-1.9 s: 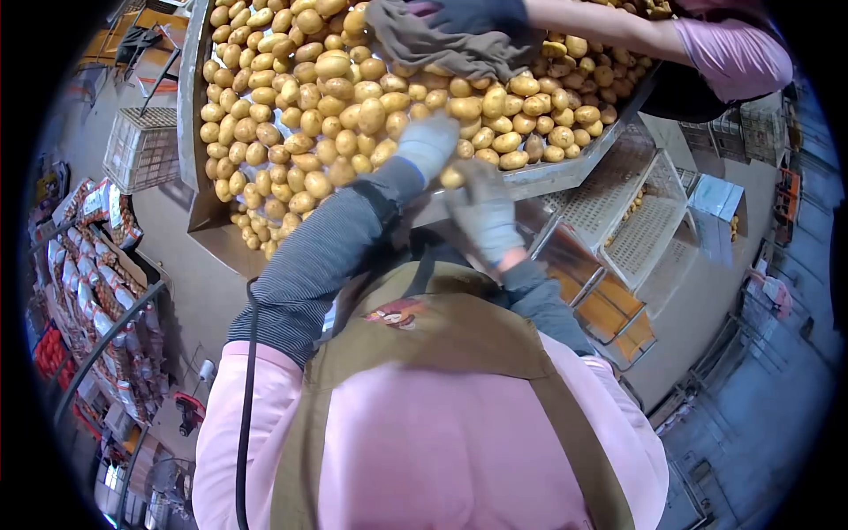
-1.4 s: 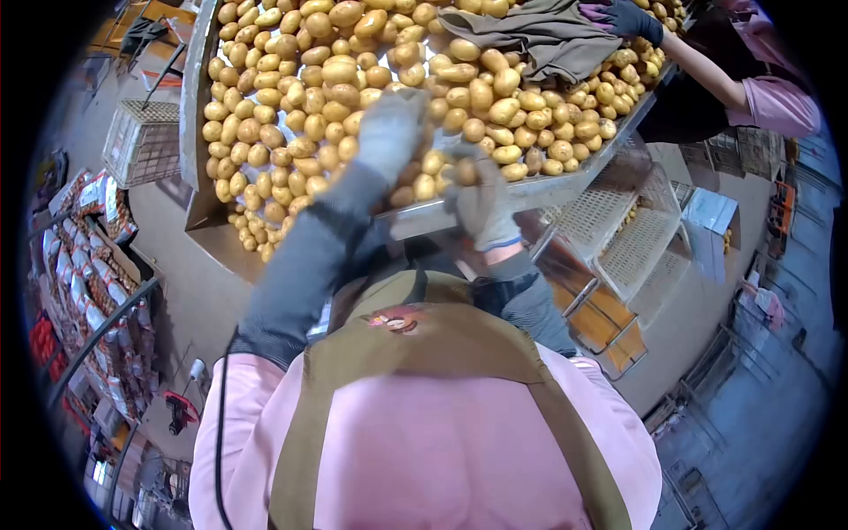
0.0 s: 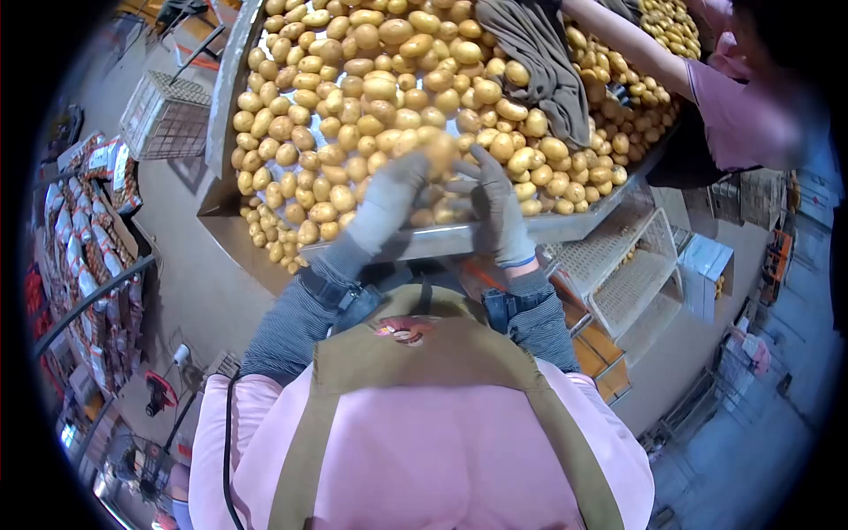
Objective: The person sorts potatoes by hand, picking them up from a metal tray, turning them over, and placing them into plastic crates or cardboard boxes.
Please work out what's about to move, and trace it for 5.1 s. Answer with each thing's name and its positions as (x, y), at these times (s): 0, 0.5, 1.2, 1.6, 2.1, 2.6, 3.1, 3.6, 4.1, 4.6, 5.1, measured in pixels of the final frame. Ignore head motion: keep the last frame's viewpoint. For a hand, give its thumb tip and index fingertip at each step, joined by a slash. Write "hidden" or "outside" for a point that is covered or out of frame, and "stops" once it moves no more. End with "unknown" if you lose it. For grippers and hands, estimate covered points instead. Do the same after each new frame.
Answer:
handful of oblong potatoes: (439, 152) (514, 148) (452, 124) (472, 122) (511, 176) hidden hidden hidden hidden hidden hidden
brownish potato: hidden hidden hidden hidden hidden (506, 249) (540, 290) hidden hidden hidden hidden
left hand: (426, 164)/(434, 162) (394, 117)/(389, 102) outside (435, 67)/(445, 71) (477, 157)/(472, 151) (514, 262)/(506, 246) (537, 308)/(541, 289) (417, 249)/(417, 239) (341, 271)/(346, 260) (303, 232)/(302, 216) (351, 178)/(350, 166)
right hand: (481, 174)/(468, 158) (522, 133)/(514, 142) (482, 99)/(436, 101) (484, 105)/(456, 96) (539, 162)/(504, 142) (623, 256)/(624, 245) (552, 273)/(531, 271) (631, 329)/(624, 321) (401, 196)/(391, 161) (353, 64)/(342, 43) (377, 77)/(369, 59)

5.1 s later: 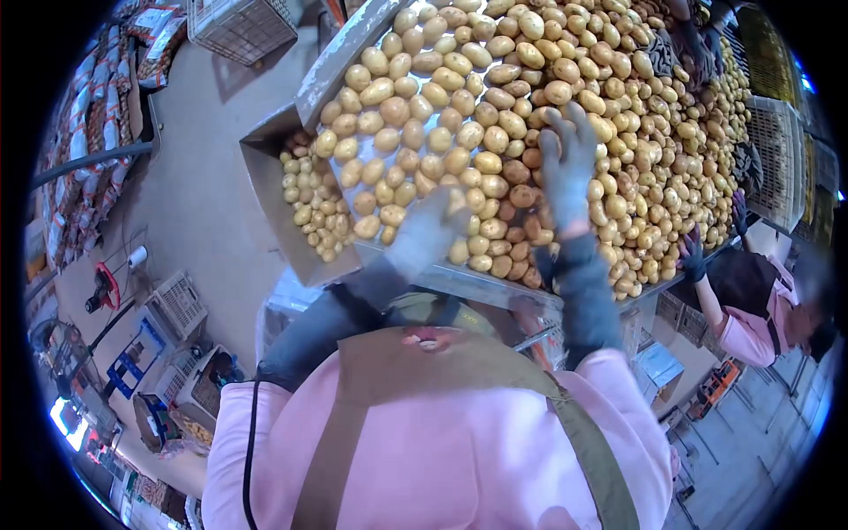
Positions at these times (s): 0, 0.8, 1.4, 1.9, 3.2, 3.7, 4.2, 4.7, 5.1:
handful of four yellow potatoes: hidden hidden (609, 289) (577, 264) (594, 409) (589, 427) hidden hidden hidden
left hand: (471, 219)/(468, 202) (476, 210)/(478, 203) (555, 175)/(568, 142) (595, 125)/(596, 123) (634, 391)/(622, 382) (595, 380)/(593, 370) (575, 333)/(565, 320) (397, 243)/(398, 223) (374, 169)/(365, 146)
right hand: (538, 140)/(541, 118) (484, 249)/(498, 230) (612, 278)/(627, 268) (564, 270)/(580, 252) (597, 410)/(606, 404) (599, 429)/(601, 430) (634, 389)/(638, 387) (545, 281)/(561, 260) (561, 124)/(578, 99)

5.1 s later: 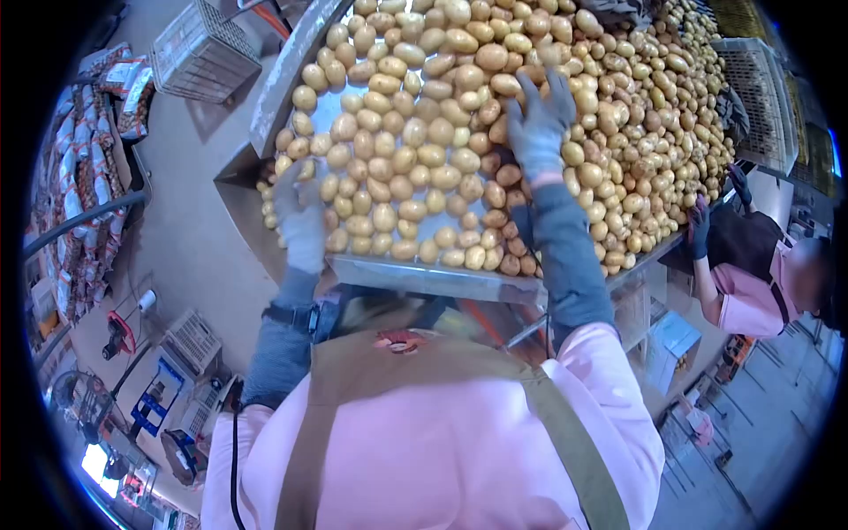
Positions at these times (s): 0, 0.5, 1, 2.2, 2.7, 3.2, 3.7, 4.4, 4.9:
handful of round yellow potatoes: hidden hidden (475, 238) (547, 286) (555, 313) (568, 301) (620, 304) (628, 332) (611, 374)
left hand: (321, 186)/(311, 167) (460, 193)/(463, 178) (476, 59)/(475, 37) (583, 163)/(598, 147) (579, 224)/(598, 232) (639, 185)/(657, 190) (630, 256)/(638, 250) (645, 303)/(644, 297) (633, 285)/(649, 276)
right hand: (499, 102)/(511, 73) (545, 174)/(550, 153) (482, 214)/(469, 207) (555, 268)/(551, 254) (576, 298)/(569, 280) (588, 296)/(585, 281) (633, 300)/(635, 284) (641, 335)/(646, 321) (611, 376)/(624, 369)

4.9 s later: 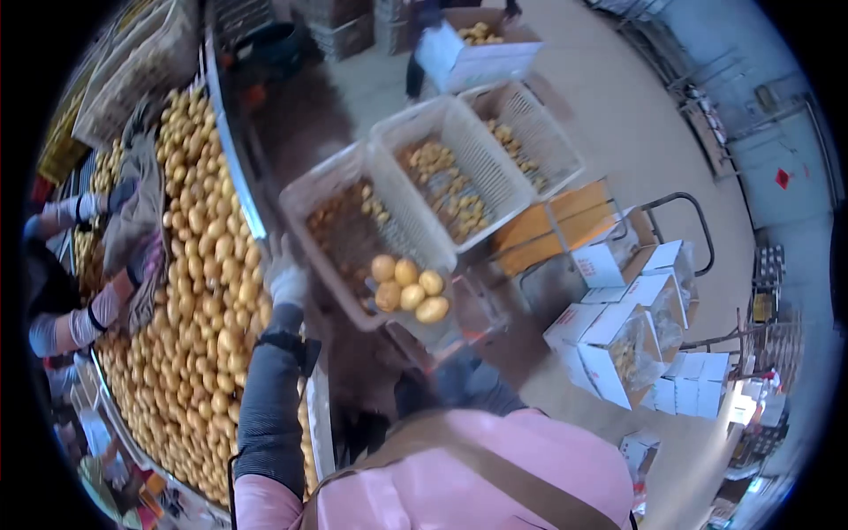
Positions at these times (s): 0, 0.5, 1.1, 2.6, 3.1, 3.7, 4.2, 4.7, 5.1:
handful of round yellow potatoes: (408, 288) (514, 9) hidden hidden hidden hidden hidden hidden hidden
handful of small potatoes: hidden hidden hidden hidden hidden hidden hidden (289, 465) (260, 454)
left hand: (300, 258)/(285, 234) (299, 260)/(292, 236) (304, 278)/(293, 252) (293, 522)/(290, 519) (293, 521)/(290, 521) (240, 463)/(233, 456) (236, 471)/(228, 472) (248, 462)/(237, 454) (228, 451)/(231, 448)
right hand: (420, 275)/(397, 267) (526, 36)/(513, 31) (363, 259)/(356, 259) (308, 502)/(294, 506) (277, 507)/(270, 506) (233, 398)/(224, 398) (229, 437)/(225, 438) (280, 461)/(278, 459) (242, 452)/(247, 449)

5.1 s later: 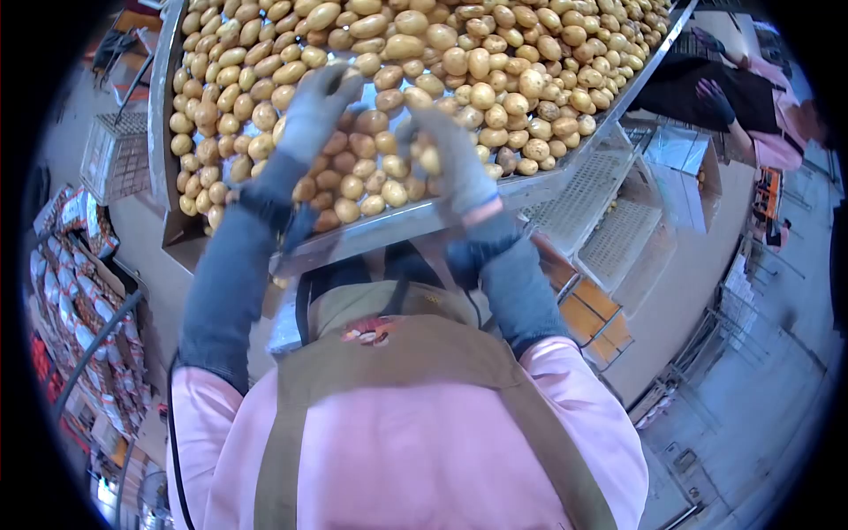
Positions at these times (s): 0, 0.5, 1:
handful of small potatoes: (427, 156) (577, 264) hidden
left hand: (365, 88)/(359, 89) (507, 114)/(532, 87) (420, 94)/(441, 79)
right hand: (419, 125)/(411, 128) (599, 248)/(585, 243) (539, 170)/(543, 147)

